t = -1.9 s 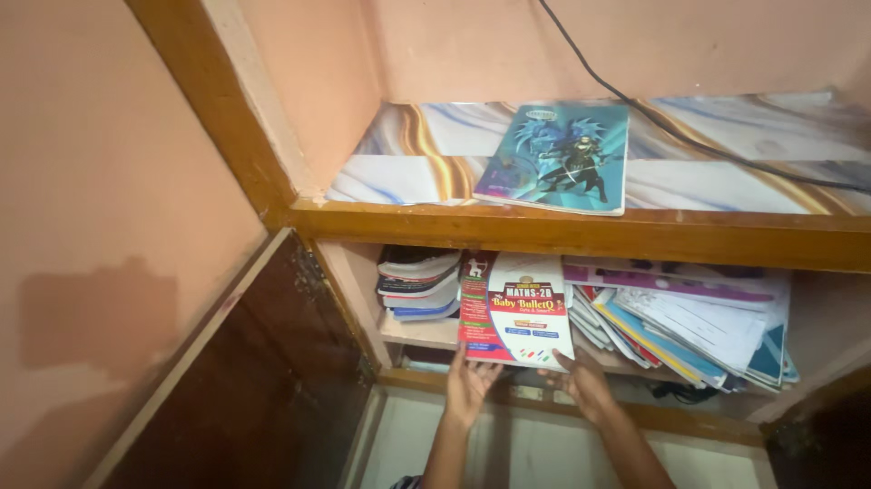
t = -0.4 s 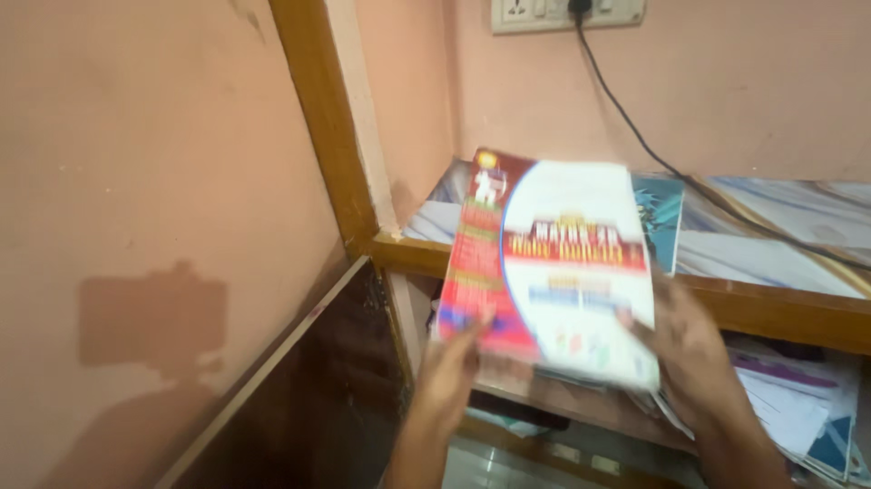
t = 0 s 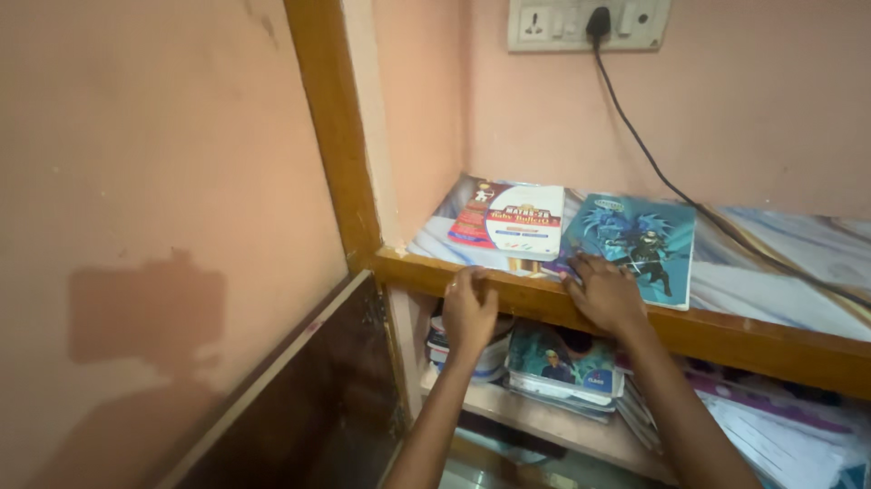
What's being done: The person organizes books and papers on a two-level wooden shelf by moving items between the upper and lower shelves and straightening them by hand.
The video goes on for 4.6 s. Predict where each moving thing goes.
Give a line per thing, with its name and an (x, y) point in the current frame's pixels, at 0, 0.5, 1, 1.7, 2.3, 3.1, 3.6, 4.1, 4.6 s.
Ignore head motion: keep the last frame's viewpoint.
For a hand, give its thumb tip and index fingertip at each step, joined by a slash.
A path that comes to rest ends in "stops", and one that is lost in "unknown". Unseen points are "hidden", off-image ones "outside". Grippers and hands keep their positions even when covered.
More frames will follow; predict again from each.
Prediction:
purple and teal Raju textbook: (563, 359) (563, 359) (563, 359) (554, 382) (521, 422) (490, 229) stops
left hand: (487, 279)/(478, 268) (534, 271)/(525, 255) (524, 306)/(505, 272) (527, 421)/(527, 425) (482, 450)/(482, 422) (515, 284)/(471, 253) (546, 294)/(518, 266) (554, 291)/(506, 260) (558, 287)/(514, 259)
right hand: (565, 276)/(573, 256) (570, 279)/(575, 258) (552, 371)/(562, 333) (582, 455)/(568, 423) (615, 429)/(610, 402) (563, 256)/(586, 220) (571, 340)/(604, 291) (616, 371)/(624, 322) (599, 321)/(628, 281)

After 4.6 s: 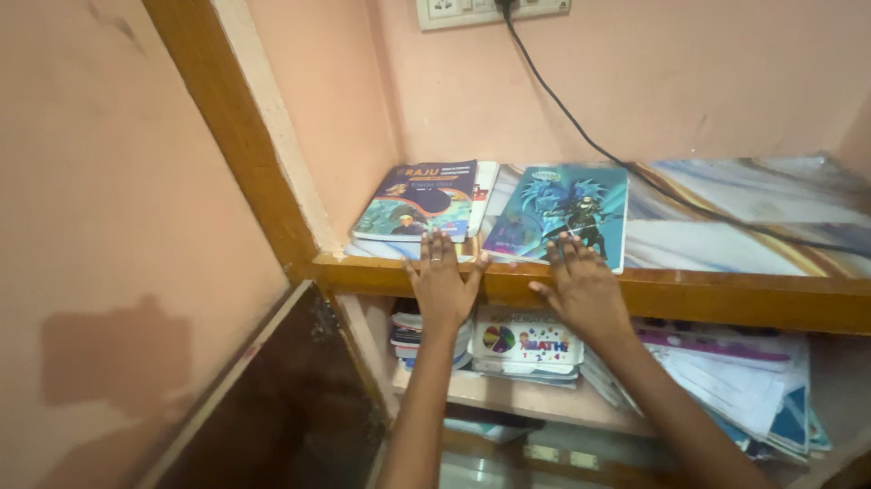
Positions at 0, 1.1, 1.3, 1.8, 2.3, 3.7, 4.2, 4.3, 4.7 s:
white Regency Mathematics book: (525, 338) (525, 338) (509, 333) (509, 384) (467, 433) (428, 177) (428, 199) stops
worn book with torn printed pages: hidden hidden hidden hidden (498, 330) (498, 330) (498, 330) (498, 330) (522, 337)
left hand: (488, 258)/(444, 236) (497, 384)/(502, 386) (493, 383)/(502, 385) (479, 437)/(483, 434) outside/(449, 484) (396, 226)/(377, 207) (433, 292)/(406, 260) (452, 336)/(426, 307) (485, 368)/(496, 378)
right hand: (531, 285)/(555, 241) (539, 380)/(538, 344) (543, 384)/(543, 360) (552, 483)/(567, 429) (530, 483)/(542, 420) (487, 219)/(492, 207) (512, 329)/(519, 310) (543, 371)/(558, 354) (561, 358)/(562, 368)

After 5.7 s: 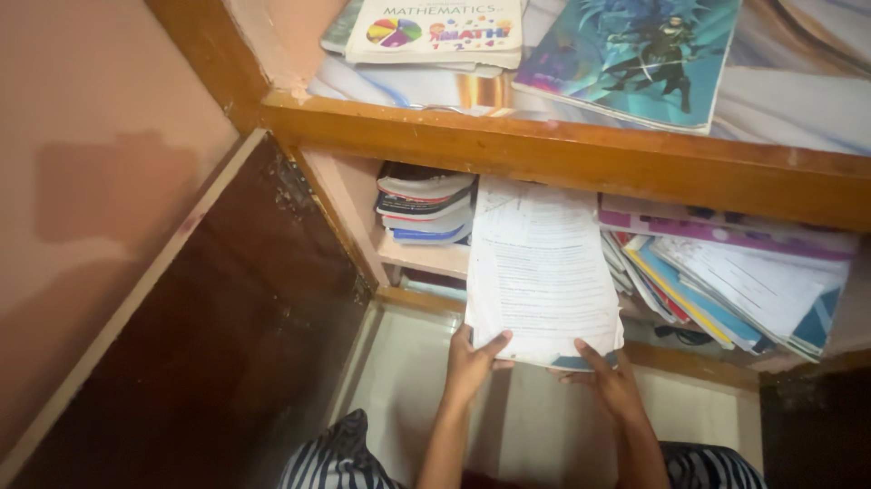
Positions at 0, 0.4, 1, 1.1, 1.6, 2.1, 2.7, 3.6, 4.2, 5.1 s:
worn book with torn printed pages: (540, 274) (494, 285) (356, 306) (339, 300) outside outside outside stops
purple and white Social Science book: hidden hidden hidden hidden (525, 204) (525, 204) (525, 204) (530, 221) (539, 279) (636, 37)
left hand: (506, 330)/(495, 315) (453, 366)/(445, 336) (271, 381)/(258, 305) (234, 379)/(213, 296) outside (375, 31)/(304, 16) (507, 236)/(490, 196) (459, 278)/(470, 254) (324, 283)/(335, 277) (526, 100)/(557, 74)
right hand: (581, 341)/(587, 320) (566, 354)/(561, 336) (517, 339)/(525, 269) (516, 349)/(514, 283) outside (454, 59)/(487, 0) (518, 258)/(518, 221) (562, 264)/(629, 214) (694, 257)/(733, 220) (757, 38)/(731, 35)

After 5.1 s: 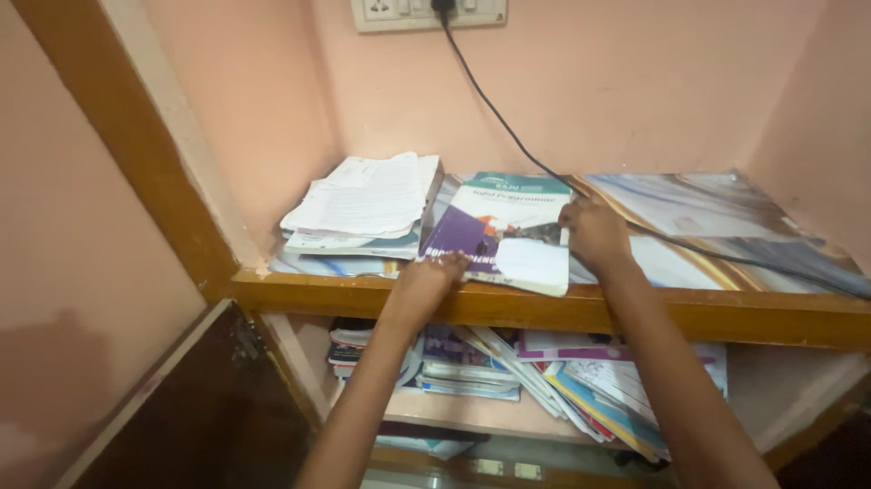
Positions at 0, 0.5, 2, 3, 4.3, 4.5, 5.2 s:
purple and white Social Science book: (501, 234) (531, 221) (556, 254) stops
notebook with skier cover: hidden hidden (508, 414) (482, 222) (500, 216) stops
left hand: (447, 273)/(464, 256) (481, 265)/(469, 234) (422, 404)/(416, 389) (459, 278)/(487, 251) (536, 274)/(499, 222) (527, 309)/(501, 267) (525, 445)/(501, 403)
right hand: (579, 226)/(565, 225) (593, 359)/(599, 350) (606, 401)/(609, 378) (576, 230)/(570, 221) (587, 248)/(592, 233) (567, 368)/(571, 353) (581, 383)/(585, 365)

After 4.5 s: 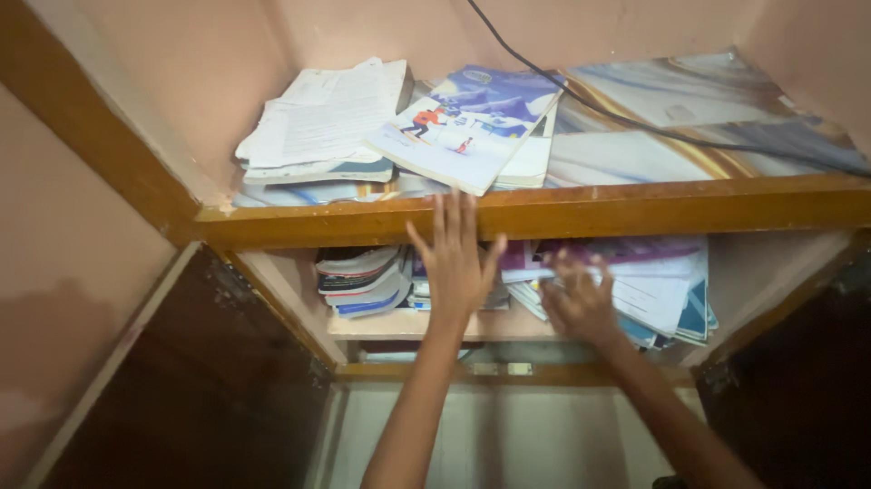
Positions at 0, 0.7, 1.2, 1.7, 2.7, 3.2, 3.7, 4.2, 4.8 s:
pink notebook with tree cover: (599, 255) (589, 274) (537, 326) (447, 335) (470, 412) (510, 348) (554, 351) (698, 96) (651, 132)
white coverless ruled notebook: (651, 296) (651, 296) (651, 296) (636, 291) (622, 274) stops
left hand: (499, 235)/(470, 193) (505, 363)/(480, 327) (478, 368)/(484, 359) (406, 368)/(390, 359) (452, 356)/(444, 348) (469, 380)/(467, 361) (478, 335)/(454, 304) (526, 196)/(513, 148) (511, 200)/(499, 174)
right hand: (542, 289)/(546, 275) (556, 300)/(559, 283) (543, 384)/(534, 370) (676, 322)/(702, 328) (513, 333)/(492, 335) (589, 301)/(571, 306) (677, 339)/(681, 306) (760, 157)/(782, 124) (626, 180)/(648, 209)

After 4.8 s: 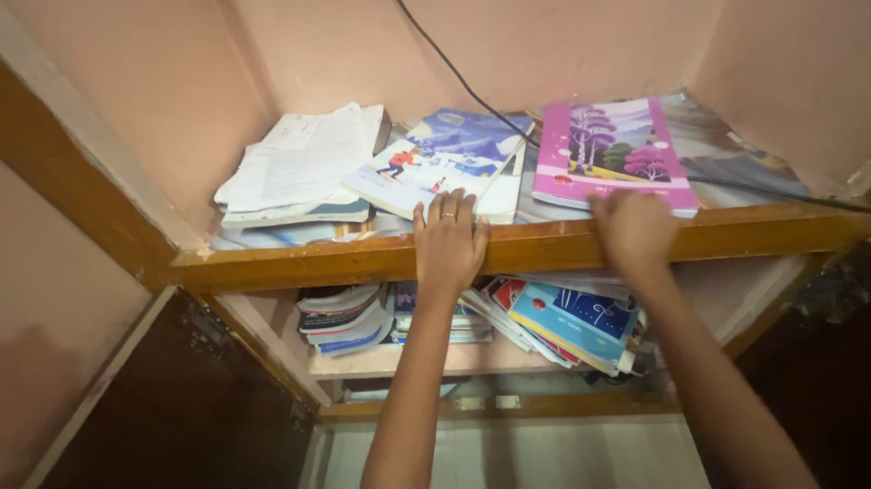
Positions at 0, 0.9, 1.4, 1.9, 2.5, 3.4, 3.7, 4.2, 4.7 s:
pink notebook with tree cover: (608, 153) (599, 117) stops
white coverless ruled notebook: (585, 285) (598, 290) (575, 299) (501, 351) (526, 212) (572, 171) stops
white notebook with loose pages: hidden hidden hidden (565, 281) (565, 281) (565, 281) (565, 281) (554, 282) (530, 375)
left hand: (483, 221)/(471, 197) (472, 398)/(466, 365) (480, 380)/(468, 363) (465, 372)/(458, 366) (458, 232)/(427, 192) (498, 236)/(485, 212) (511, 244)/(492, 224) (512, 243)/(491, 217) (498, 355)/(491, 288)
right hand: (590, 198)/(612, 224) (542, 302)/(553, 271) (547, 313)/(542, 297) (554, 407)/(532, 387) (712, 225)/(715, 212) (589, 287)/(592, 285) (575, 293)/(574, 264) (586, 301)/(579, 284) (579, 331)/(568, 313)

